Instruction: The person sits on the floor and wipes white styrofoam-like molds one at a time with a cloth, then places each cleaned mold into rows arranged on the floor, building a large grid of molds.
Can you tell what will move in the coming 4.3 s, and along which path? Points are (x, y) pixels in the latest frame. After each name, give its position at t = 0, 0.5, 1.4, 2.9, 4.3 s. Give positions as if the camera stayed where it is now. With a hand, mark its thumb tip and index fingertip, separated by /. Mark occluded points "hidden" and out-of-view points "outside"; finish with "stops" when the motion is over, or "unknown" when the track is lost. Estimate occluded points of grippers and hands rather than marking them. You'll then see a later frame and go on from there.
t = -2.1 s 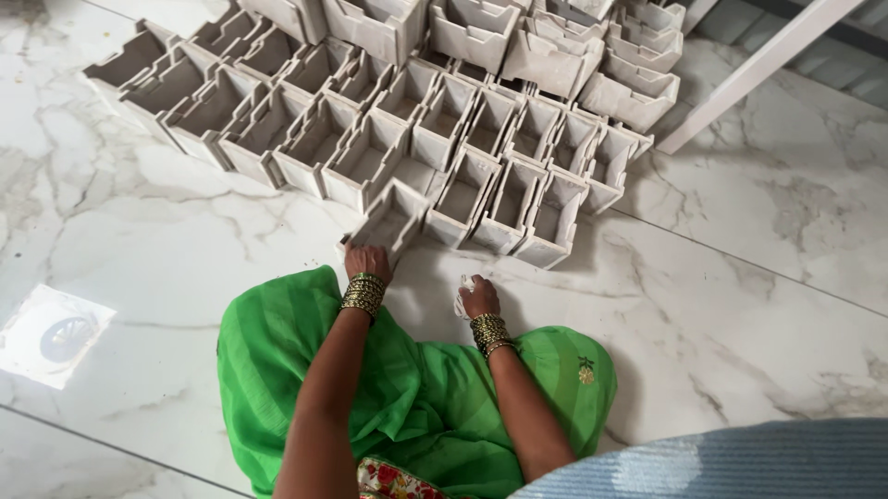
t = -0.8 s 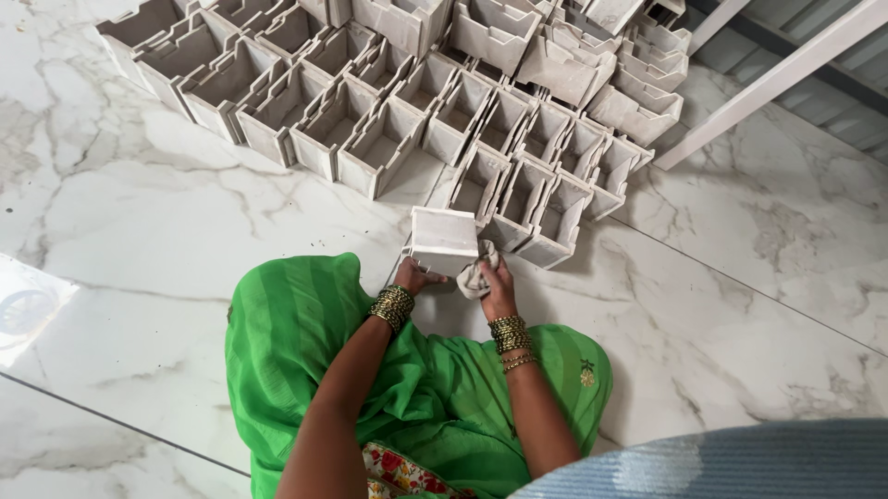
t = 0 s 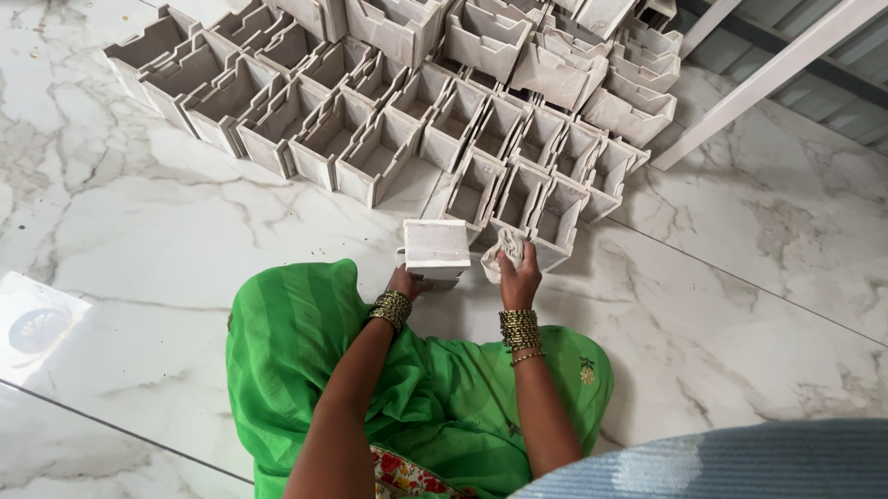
white plastic bin: (436, 248) (431, 241) (426, 242) (389, 224) (427, 171)
white wiping cloth: (502, 254) (418, 252) (439, 224) (432, 293) (445, 277)
left hand: (445, 282)/(434, 261) (440, 261)/(438, 255) (446, 273)/(435, 261) (410, 235)/(401, 221) (445, 184)/(443, 185)
right hand: (498, 251)/(516, 238) (423, 261)/(425, 247) (448, 242)/(427, 221) (426, 295)/(427, 284) (450, 289)/(451, 262)

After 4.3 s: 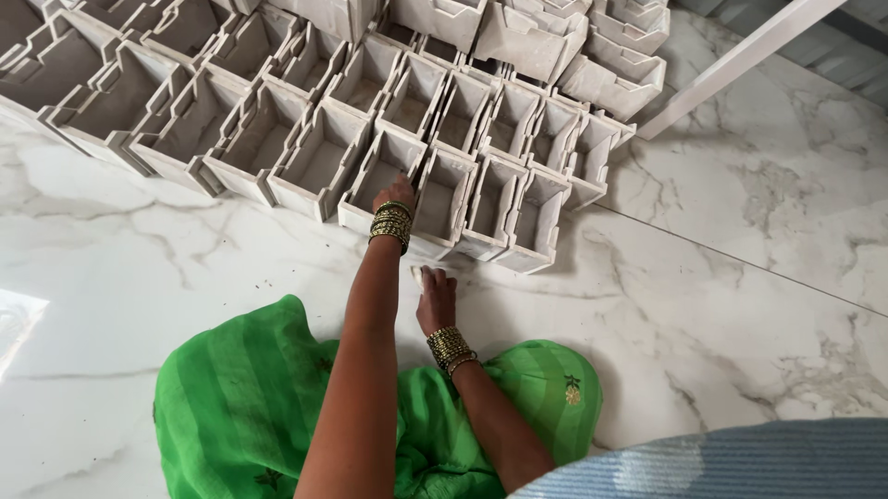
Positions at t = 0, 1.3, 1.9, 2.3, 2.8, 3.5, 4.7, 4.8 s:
white plastic bin: (382, 180) (369, 194) stops
white plastic bin: (320, 159) (308, 200) (289, 246) (301, 236) (307, 225) (343, 234) (360, 250) (363, 253)
white wiping cloth: (418, 277) (425, 269) (427, 280) (428, 282) (433, 284) (379, 319) (429, 260) (423, 221)
left hand: (407, 174)/(406, 175) (320, 223)/(321, 229) (317, 250)/(316, 250) (338, 234)/(324, 219) (328, 207)/(312, 215) (276, 213)/(332, 234) (303, 215)/(344, 238) (306, 216)/(346, 240)
right hand: (424, 290)/(423, 261) (427, 279)/(422, 253) (433, 291)/(426, 263) (431, 289)/(426, 263) (431, 279)/(433, 259) (393, 327)/(376, 305) (433, 264)/(427, 249) (434, 227)/(421, 206)

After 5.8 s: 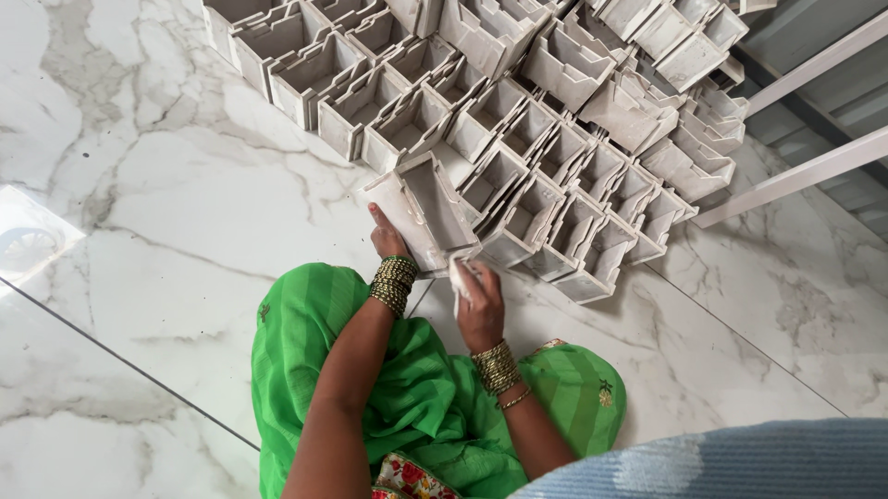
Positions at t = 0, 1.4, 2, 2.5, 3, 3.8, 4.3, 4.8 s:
white plastic bin: (423, 215) (470, 247) (475, 267) (461, 254) (464, 257) (426, 229) (422, 220) (422, 219)
white wiping cloth: (461, 280) (528, 256) (482, 292) (482, 296) (495, 254) (482, 269) (455, 259) (484, 231)
left hand: (367, 199)/(400, 216) (444, 219)/(443, 241) (449, 224)/(447, 247) (437, 211)/(436, 235) (440, 212)/(437, 241) (373, 215)/(398, 240) (401, 198)/(414, 216) (405, 194)/(417, 210)
right hand: (462, 288)/(460, 262) (531, 260)/(532, 238) (480, 296)/(473, 276) (485, 299)/(479, 283) (499, 256)/(497, 243) (487, 261)/(493, 252) (453, 260)/(464, 247) (482, 229)/(492, 218)

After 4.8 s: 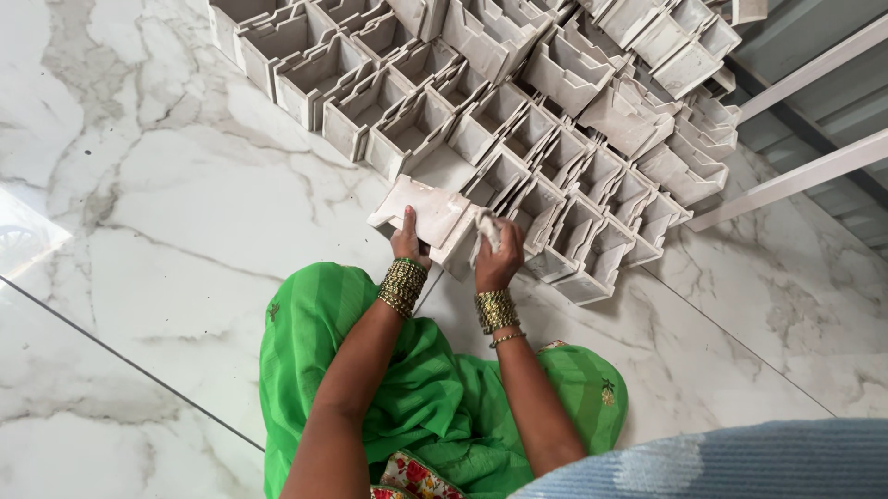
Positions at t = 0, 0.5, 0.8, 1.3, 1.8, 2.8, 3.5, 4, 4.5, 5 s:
white plastic bin: (425, 220) (389, 209) (391, 213) (405, 213) (435, 181) (452, 163) stops
white plastic bin: (411, 136) (411, 136) (411, 136) (411, 136) (411, 136) (411, 136) (411, 136) (402, 136) (405, 133) (360, 188)
white wiping cloth: (486, 233) (464, 289) (472, 302) (468, 303) (464, 307) (462, 306) (461, 306) (461, 306) (462, 307) (461, 295)
left hand: (408, 196)/(419, 212) (421, 200)/(384, 196) (403, 219)/(397, 210) (420, 225)/(417, 213) (443, 187)/(447, 189) (450, 207)/(406, 184) (401, 151)/(402, 140) (397, 162)/(395, 173) (400, 158)/(400, 170) (358, 205)/(353, 208)
right hand: (484, 231)/(494, 220) (462, 290)/(467, 280) (474, 306)/(478, 298) (469, 305)/(473, 296) (465, 309)/(471, 299) (463, 312)/(468, 302) (463, 312)/(469, 302) (461, 312)/(469, 303) (463, 312)/(469, 300) (462, 301)/(467, 287)

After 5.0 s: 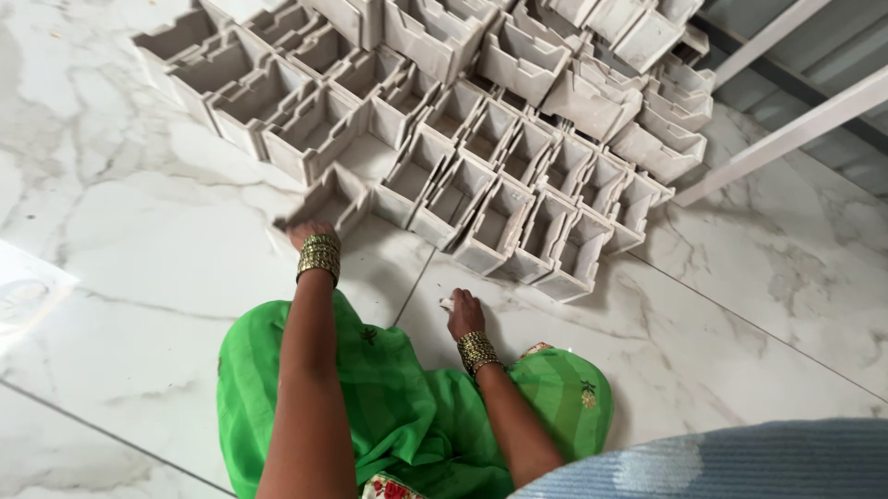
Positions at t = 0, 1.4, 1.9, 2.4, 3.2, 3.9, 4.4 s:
white plastic bin: (323, 211) (386, 219) (426, 240) (437, 243) (429, 280) stops
white wiping cloth: (447, 302) (479, 273) (421, 262) (477, 230) (454, 231) (445, 246) (457, 274)
left hand: (327, 225)/(324, 229) (335, 198)/(366, 235) (390, 205)/(402, 243) (405, 219)/(413, 229) (434, 234)/(425, 263) stops
right hand: (448, 308)/(452, 294) (477, 264)/(487, 254) (426, 262)/(419, 248) (477, 229)/(475, 217) (458, 230)/(449, 221) (454, 245)/(439, 233) (468, 272)/(448, 262)

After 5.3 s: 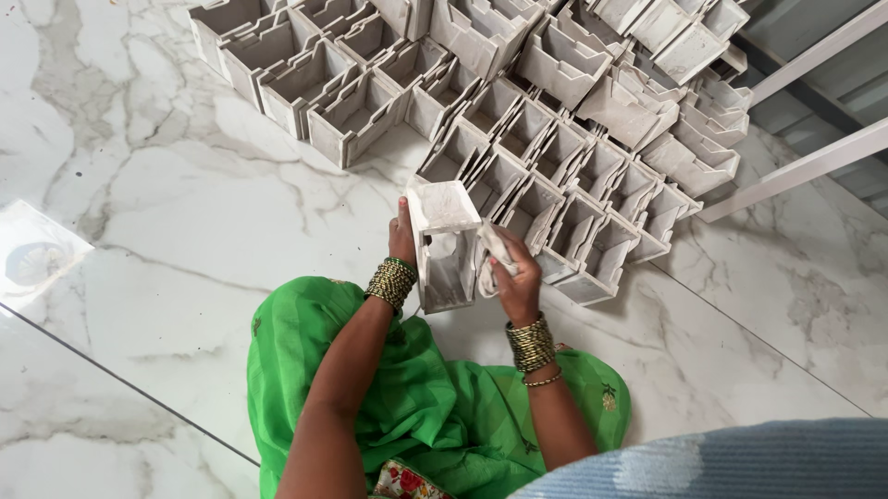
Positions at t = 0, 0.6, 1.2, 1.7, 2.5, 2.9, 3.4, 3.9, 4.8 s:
white plastic bin: (444, 245) (374, 218) (342, 223) (341, 223) (354, 191) (375, 167) (397, 150) (398, 149) (402, 158)
white wiping cloth: (493, 256) (477, 304) (472, 310) (467, 309) (463, 308) (454, 305) (450, 314) (451, 313) (456, 319)
left hand: (399, 196)/(426, 228) (377, 184)/(366, 213) (388, 208)/(381, 204) (358, 221)/(345, 215) (361, 213)/(361, 210) (383, 194)/(381, 187) (411, 173)/(410, 150) (410, 192)/(415, 150) (345, 140)/(344, 153)
right hand: (491, 261)/(494, 233) (490, 316)/(481, 300) (484, 321)/(477, 306) (478, 318)/(470, 303) (470, 313)/(466, 299) (465, 311)/(462, 298) (460, 319)/(459, 305) (459, 316)/(460, 308) (466, 324)/(465, 314)

